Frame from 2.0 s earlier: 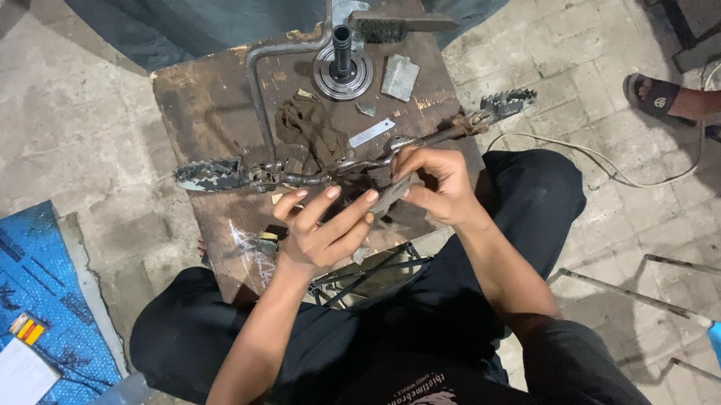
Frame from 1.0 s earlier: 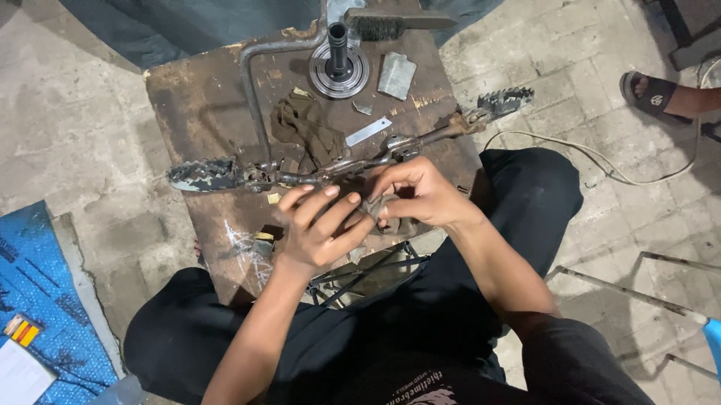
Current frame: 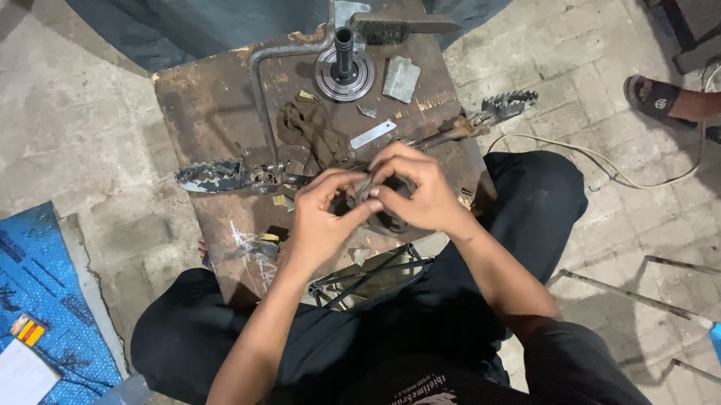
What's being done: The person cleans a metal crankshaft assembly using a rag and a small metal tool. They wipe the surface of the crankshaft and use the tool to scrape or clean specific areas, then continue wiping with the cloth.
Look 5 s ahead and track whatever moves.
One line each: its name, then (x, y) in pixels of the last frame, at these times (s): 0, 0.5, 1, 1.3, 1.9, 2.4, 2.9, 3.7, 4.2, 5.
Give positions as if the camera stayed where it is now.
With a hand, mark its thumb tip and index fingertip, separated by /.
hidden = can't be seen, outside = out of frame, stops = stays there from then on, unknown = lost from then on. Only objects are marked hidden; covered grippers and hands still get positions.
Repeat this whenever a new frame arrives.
metal crank assembly with toothed footpegs and bent arm: (354, 166) (354, 166) (354, 166) (354, 166) (354, 166) (342, 171) (374, 164) (345, 171) (345, 171) (350, 166)
grey-brown rag: (377, 202) (375, 206) (370, 207) (374, 205) (361, 210) (361, 210) (361, 210) (369, 208) (358, 218) (365, 203)
left hand: (379, 207)/(366, 179) (357, 188)/(364, 182) (347, 182)/(355, 176) (348, 183)/(358, 178) (219, 154)/(198, 145) (291, 161)/(268, 165) (288, 160)/(269, 160) (343, 219)/(343, 192) (320, 251)/(321, 248) (228, 157)/(218, 148)
right hand: (372, 188)/(375, 185) (385, 184)/(380, 176) (368, 198)/(367, 193) (378, 173)/(374, 175) (304, 153)/(297, 149) (263, 119)/(267, 118) (277, 150)/(277, 153) (336, 175)/(339, 175) (368, 181)/(366, 176) (381, 196)/(379, 188)

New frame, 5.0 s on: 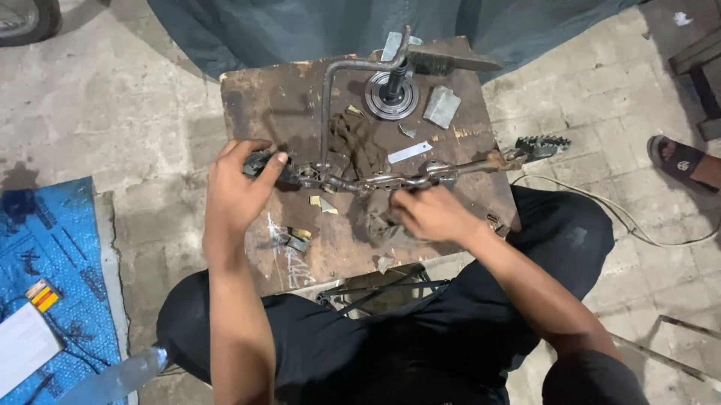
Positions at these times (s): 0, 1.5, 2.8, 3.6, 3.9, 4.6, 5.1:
right hand: (403, 214)/(402, 207) (392, 239)/(389, 235) (381, 205)/(379, 204) (378, 202)/(375, 197) (378, 203)/(376, 197) (400, 177)/(398, 175) (397, 182)/(395, 183)

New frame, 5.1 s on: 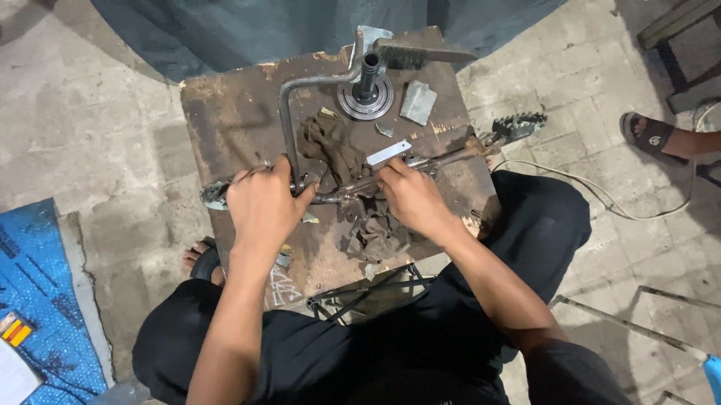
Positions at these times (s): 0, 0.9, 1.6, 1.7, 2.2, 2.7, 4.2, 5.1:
metal crank assembly with toothed footpegs and bent arm: (363, 186) (364, 187) (374, 187) (370, 189) (372, 189) (371, 191) (393, 202) (437, 212)
left hand: (309, 188)/(282, 177) (312, 191)/(284, 178) (312, 191)/(297, 170) (312, 196)/(298, 177) (314, 195)/(297, 182) (324, 195)/(301, 192) (337, 195)/(308, 196) (442, 211)/(421, 193)
right hand: (384, 182)/(382, 183) (382, 190)/(380, 190) (319, 157)/(319, 156) (319, 141)/(318, 142) (315, 130)/(315, 131) (404, 120)/(403, 111) (447, 132)/(442, 126) (444, 173)/(438, 172)

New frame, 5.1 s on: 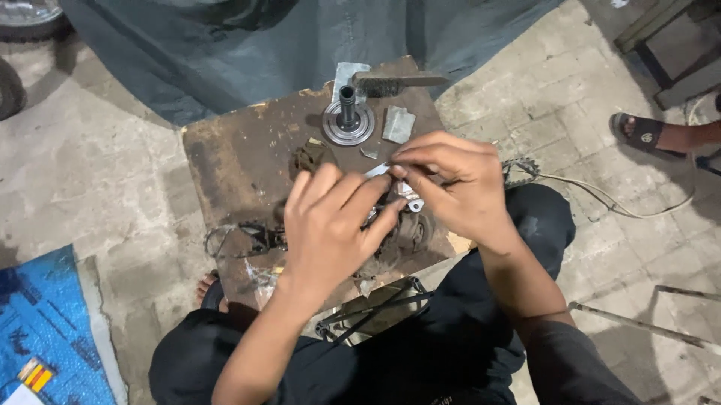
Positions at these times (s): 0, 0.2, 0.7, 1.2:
left hand: (402, 200)/(383, 186) (389, 185)/(372, 183) (382, 196)/(369, 189) (387, 197)/(377, 192)
right hand: (401, 167)/(393, 166) (418, 170)/(412, 165) (408, 195)/(399, 195) (412, 188)/(399, 196)

